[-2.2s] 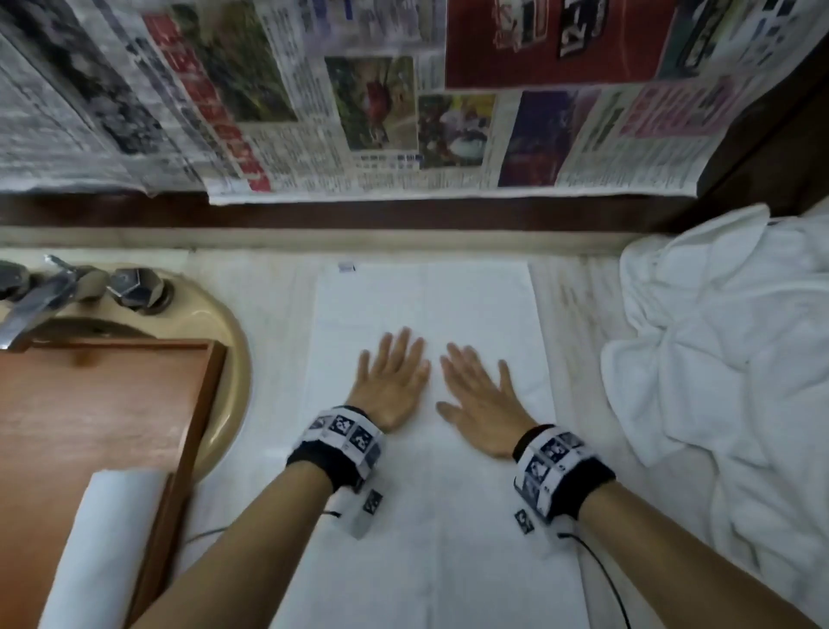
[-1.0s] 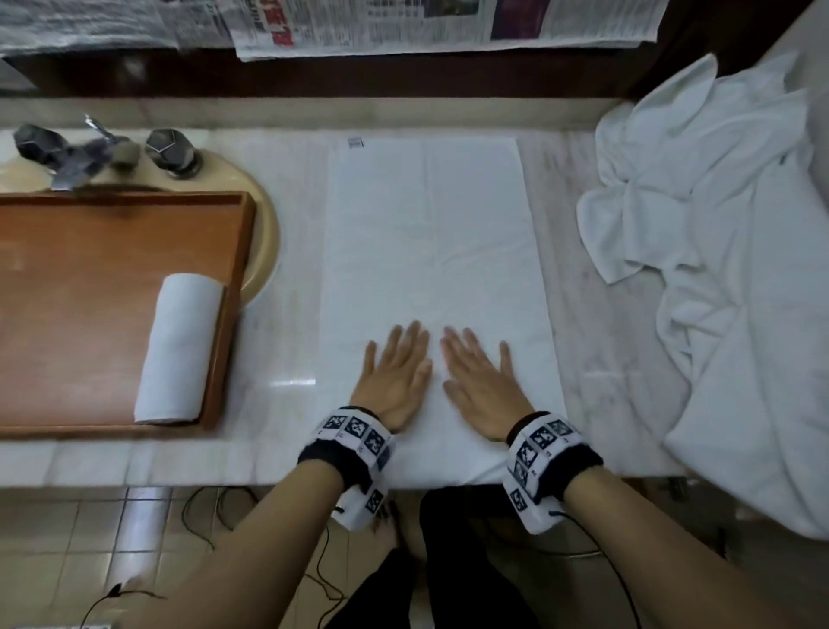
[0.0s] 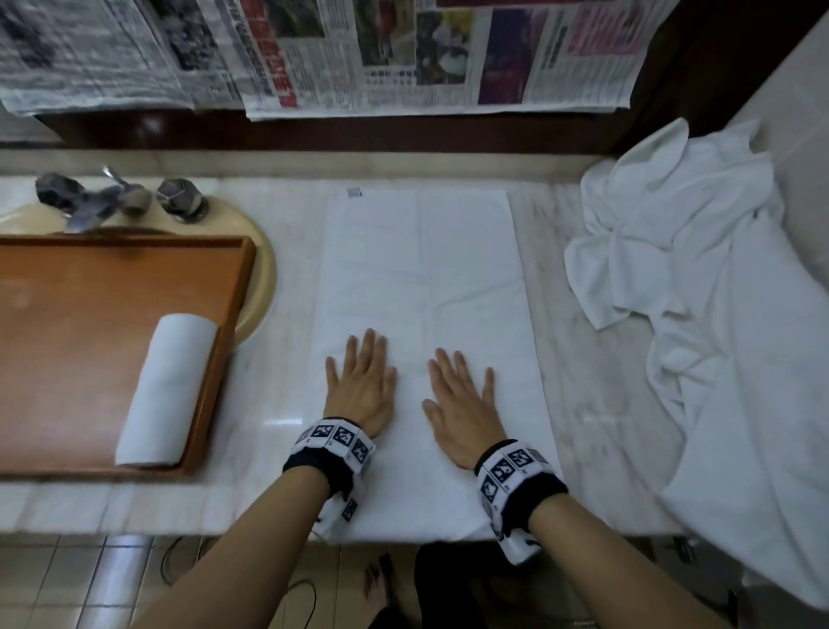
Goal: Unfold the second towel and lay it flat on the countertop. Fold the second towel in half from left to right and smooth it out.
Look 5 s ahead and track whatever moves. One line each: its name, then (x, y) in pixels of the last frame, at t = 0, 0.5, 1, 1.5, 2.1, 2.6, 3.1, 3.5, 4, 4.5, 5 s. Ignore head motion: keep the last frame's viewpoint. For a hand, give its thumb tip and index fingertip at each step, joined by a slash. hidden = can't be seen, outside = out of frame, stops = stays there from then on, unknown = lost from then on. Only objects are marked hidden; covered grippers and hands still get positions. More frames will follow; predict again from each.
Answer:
white hand towel: (427, 357) (422, 343) (429, 338) (424, 330) (387, 324) (375, 323) (379, 327) (379, 329) (374, 323) (376, 335) (374, 347)
left hand: (389, 370)/(378, 338) (374, 271)/(366, 246) (369, 262)/(352, 233) (383, 238)/(363, 224) (417, 232)/(394, 250) (334, 262)/(332, 287) (325, 252)/(329, 267) (319, 257)/(324, 272) (324, 264)/(320, 275) (322, 261)/(315, 272) (396, 377)/(414, 366)
right hand: (431, 401)/(439, 361) (440, 267)/(443, 242) (501, 209)/(486, 189) (454, 187)/(443, 174) (414, 159)/(409, 163) (354, 181)/(358, 183) (360, 189)/(361, 188) (355, 190)/(360, 186) (346, 241)/(335, 213) (385, 251)/(388, 221) (416, 348)/(415, 323)

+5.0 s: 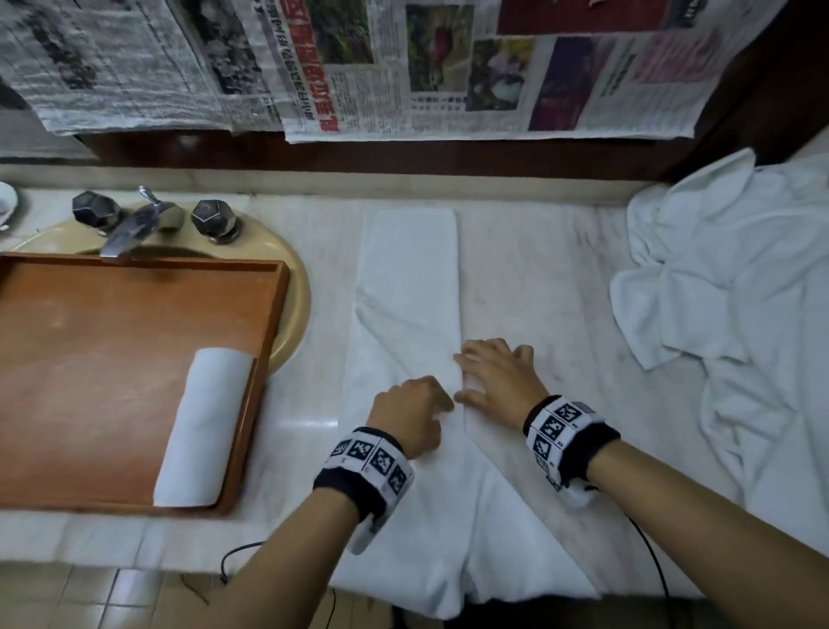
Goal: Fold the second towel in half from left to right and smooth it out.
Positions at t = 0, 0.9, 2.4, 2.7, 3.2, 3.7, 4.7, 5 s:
white hand towel: (412, 383) (400, 412) (397, 422) (396, 421) (397, 421) (393, 421) (394, 400) (394, 398)
left hand: (436, 417)/(453, 405) (420, 547)/(446, 535) (337, 584)/(328, 560) (336, 562)/(321, 521) (344, 548)/(330, 527) (334, 546)/(323, 540) (331, 520)/(329, 525) (330, 509)/(330, 518)
right hand: (455, 385)/(453, 357) (452, 472)/(446, 420) (446, 513)/(473, 500) (453, 555)/(459, 564) (450, 557)/(461, 546) (357, 517)/(324, 498) (338, 449)/(330, 459) (339, 430)/(328, 438)

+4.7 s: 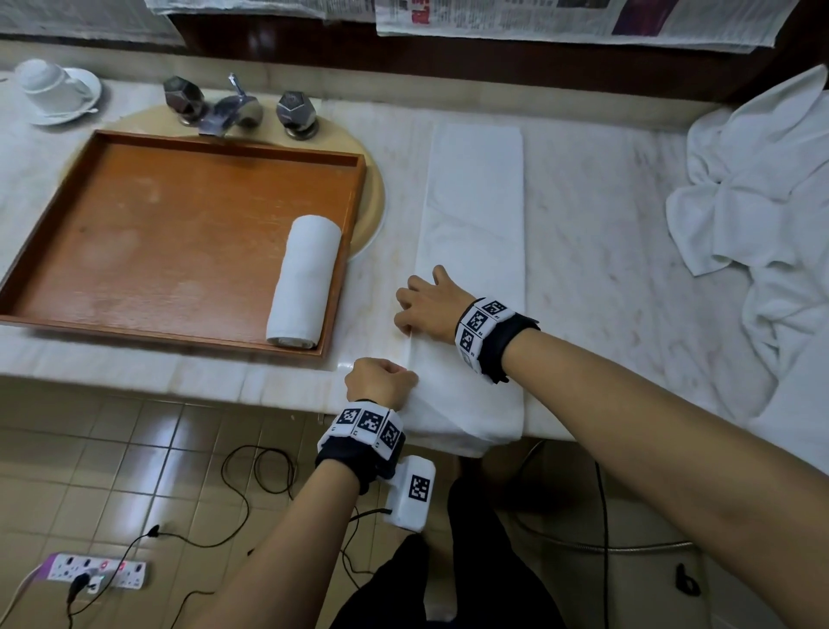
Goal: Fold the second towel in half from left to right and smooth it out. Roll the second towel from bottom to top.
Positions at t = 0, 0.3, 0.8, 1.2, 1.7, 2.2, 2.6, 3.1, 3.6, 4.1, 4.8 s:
white hand towel: (471, 275) (471, 274) (472, 276) (473, 278) (475, 273) (474, 270) (476, 253) (479, 257) (476, 275) (479, 273) (478, 256)
left hand: (412, 373)/(411, 375) (410, 364)/(411, 370) (478, 294)/(459, 262) (453, 223)/(426, 213) (465, 183)/(437, 170) (464, 221)/(452, 195) (463, 189)/(453, 159) (478, 219)/(476, 187) (422, 270)/(406, 241) (433, 319)/(419, 284) (433, 284)/(428, 251)
right hand: (420, 315)/(409, 327) (420, 299)/(407, 308) (501, 285)/(509, 251) (515, 254)/(508, 229) (503, 244)/(507, 206) (501, 243)/(514, 216) (507, 192)/(517, 166) (493, 226)/(498, 195) (529, 284)/(553, 259) (504, 335)/(522, 296) (497, 296)/(509, 262)

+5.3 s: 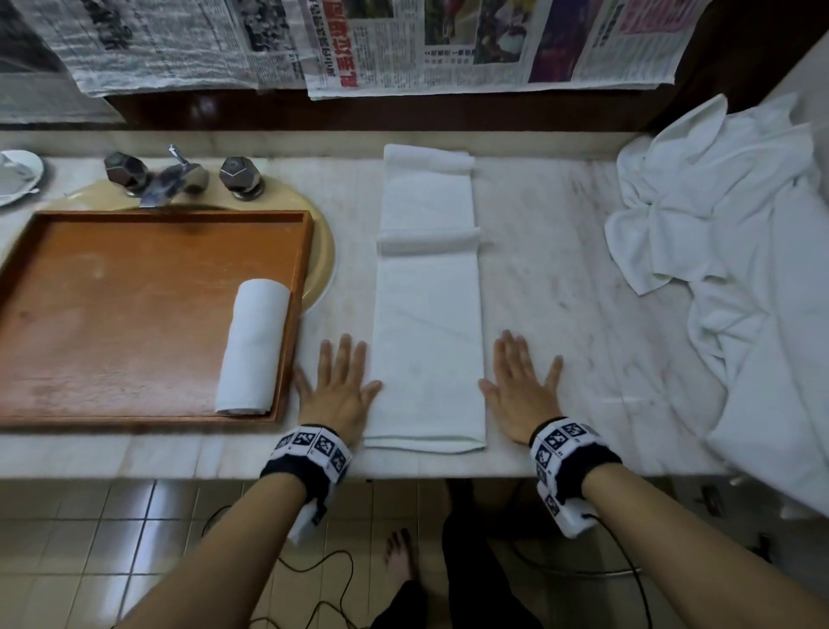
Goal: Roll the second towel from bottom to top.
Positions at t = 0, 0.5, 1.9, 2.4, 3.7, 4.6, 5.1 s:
left hand: (379, 380)/(365, 342) (413, 415)/(398, 367) (356, 434)/(360, 429) (388, 386)/(357, 360) (403, 405)/(391, 368) (390, 441)/(391, 435) (387, 429)/(387, 427)
right hand: (480, 381)/(496, 342) (439, 418)/(452, 366) (441, 459)/(435, 453) (464, 397)/(491, 358) (450, 420)/(446, 381) (481, 432)/(477, 431) (485, 426)/(485, 430)

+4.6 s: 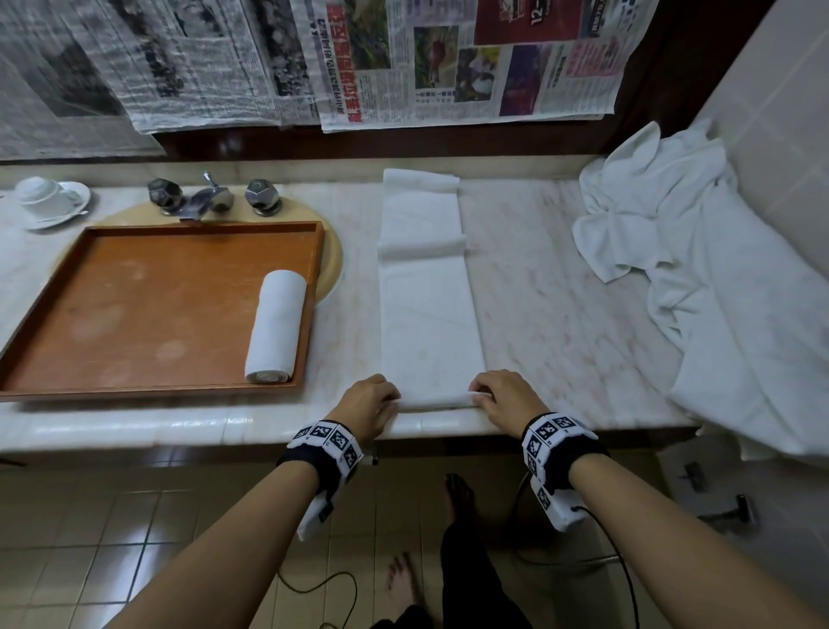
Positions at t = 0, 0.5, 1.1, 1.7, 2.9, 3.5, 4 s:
left hand: (395, 404)/(397, 400) (392, 394)/(392, 394) (404, 401)/(394, 399) (396, 396)/(391, 390) (403, 389)/(402, 379) (407, 390)/(403, 391) (408, 387)/(404, 376)
right hand: (474, 394)/(471, 395) (478, 390)/(478, 392) (468, 399)/(469, 393) (479, 394)/(474, 394) (471, 391)/(469, 383) (458, 422)/(462, 408) (459, 387)/(454, 377)

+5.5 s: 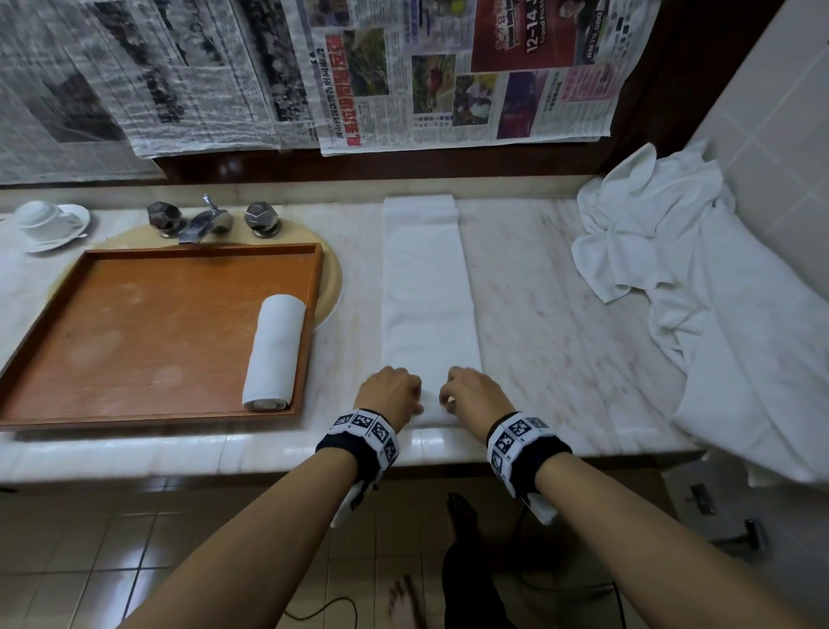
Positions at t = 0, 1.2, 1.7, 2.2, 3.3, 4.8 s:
white hand towel: (427, 311) (430, 312) (430, 316) (432, 319) (429, 333) (429, 341)
left hand: (418, 399)/(413, 396) (428, 398)/(427, 401) (428, 422)/(428, 412) (421, 413)/(431, 406) (419, 439)/(433, 408) (412, 432)/(426, 393)
right hand: (450, 400)/(448, 399) (450, 424)/(446, 404) (455, 406)/(439, 396) (466, 427)/(447, 393) (458, 411)/(437, 392) (447, 397)/(433, 380)

